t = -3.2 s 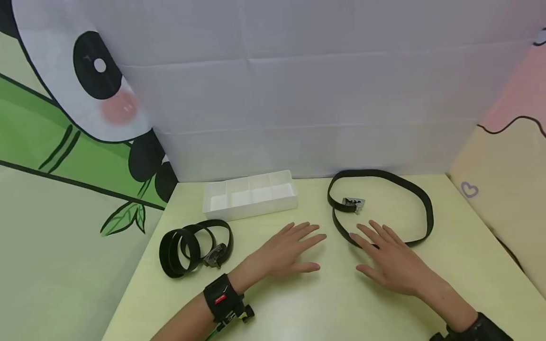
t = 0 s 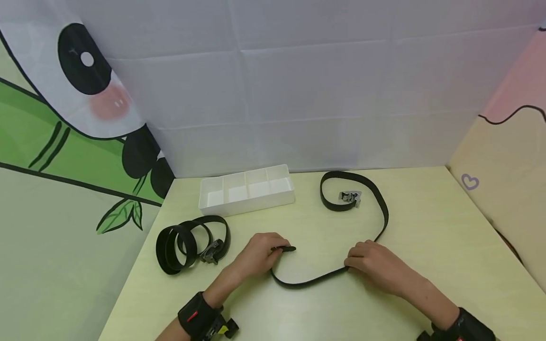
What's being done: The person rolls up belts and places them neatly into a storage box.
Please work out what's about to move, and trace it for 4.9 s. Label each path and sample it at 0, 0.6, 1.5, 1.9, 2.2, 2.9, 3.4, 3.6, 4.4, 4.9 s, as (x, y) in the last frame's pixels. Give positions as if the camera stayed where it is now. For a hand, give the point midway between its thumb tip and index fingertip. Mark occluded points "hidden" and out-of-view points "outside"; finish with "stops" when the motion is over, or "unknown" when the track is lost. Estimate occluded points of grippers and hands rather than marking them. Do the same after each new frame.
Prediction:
black belt with silver buckle: (386, 220) (377, 241) (362, 233) (330, 218) (349, 233) (331, 224) (334, 228) (333, 225) (321, 221) (325, 221)
left hand: (278, 248) (286, 260) (299, 280) (298, 280) (297, 276) (309, 271) (306, 264) (310, 265) (332, 265) (327, 263)
right hand: (341, 268) (350, 209) (300, 245) (326, 239) (357, 275) (339, 240) (350, 281) (350, 265) (337, 246) (352, 275)

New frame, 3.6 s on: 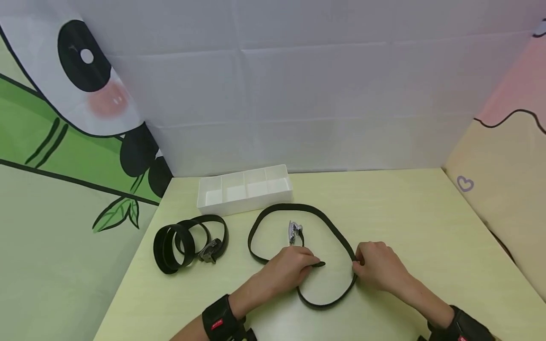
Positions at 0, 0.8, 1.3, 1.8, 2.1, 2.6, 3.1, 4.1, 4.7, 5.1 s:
black belt with silver buckle: (331, 224) (319, 221) (323, 221) (302, 216) (299, 220) (293, 220) (279, 218) (279, 220) (284, 218) (282, 227)
left hand: (308, 264) (329, 264) (325, 263) (328, 263) (327, 259) (326, 251) (319, 239) (315, 283) (274, 249) (265, 258)
right hand: (348, 264) (334, 245) (350, 274) (326, 237) (323, 239) (324, 254) (329, 255) (331, 221) stops

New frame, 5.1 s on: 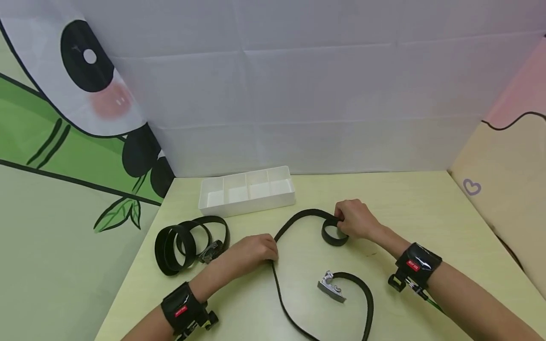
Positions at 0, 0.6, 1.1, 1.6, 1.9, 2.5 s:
black belt with silver buckle: (283, 229) (329, 254) (333, 267) (328, 293) (336, 276) (342, 274)
left hand: (266, 261) (321, 296) (304, 255) (299, 240) (311, 249) (314, 249)

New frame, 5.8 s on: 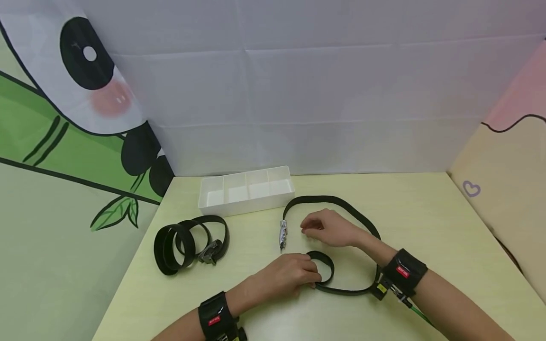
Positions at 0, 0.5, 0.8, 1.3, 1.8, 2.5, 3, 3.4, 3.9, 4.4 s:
black belt with silver buckle: (354, 292) (373, 230) (356, 226) (313, 231) (332, 237) (318, 240) (314, 244) (318, 243) (318, 243) (312, 242)
left hand: (307, 282) (307, 280) (312, 286) (317, 288) (319, 285) (321, 284) (322, 282) (299, 255) (323, 291) (350, 294)

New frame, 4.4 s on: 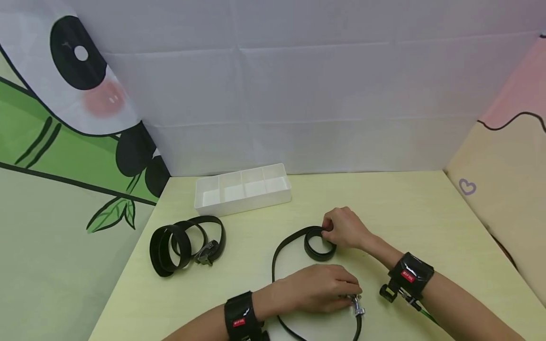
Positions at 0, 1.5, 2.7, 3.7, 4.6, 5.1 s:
black belt with silver buckle: (307, 242) (319, 259) (315, 263) (324, 264) (334, 259) (332, 257)
left hand: (344, 293) (299, 246) (291, 252) (291, 265) (307, 274) (306, 273)
right hand: (315, 232) (314, 233) (359, 249) (359, 257) (316, 227) (343, 269)

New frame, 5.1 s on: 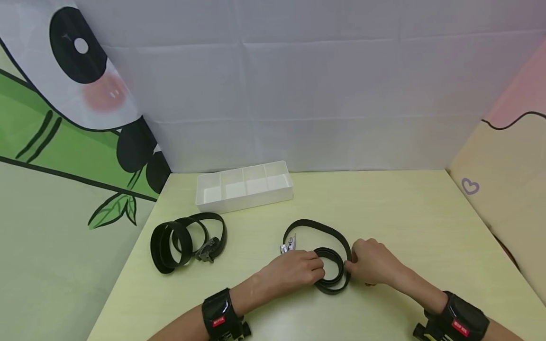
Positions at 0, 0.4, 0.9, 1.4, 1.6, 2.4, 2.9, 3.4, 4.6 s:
black belt with silver buckle: (333, 256) (329, 254) (322, 252) (320, 249) (318, 250) (318, 242) (320, 242) (320, 249) (322, 263)
left hand: (307, 272) (307, 272) (307, 271) (305, 271) (291, 266) (328, 315) (317, 270) (290, 247) (308, 262)
right hand: (343, 269) (337, 254) (319, 250) (320, 251) (325, 247) (327, 228) (325, 228) (324, 229) (314, 237)

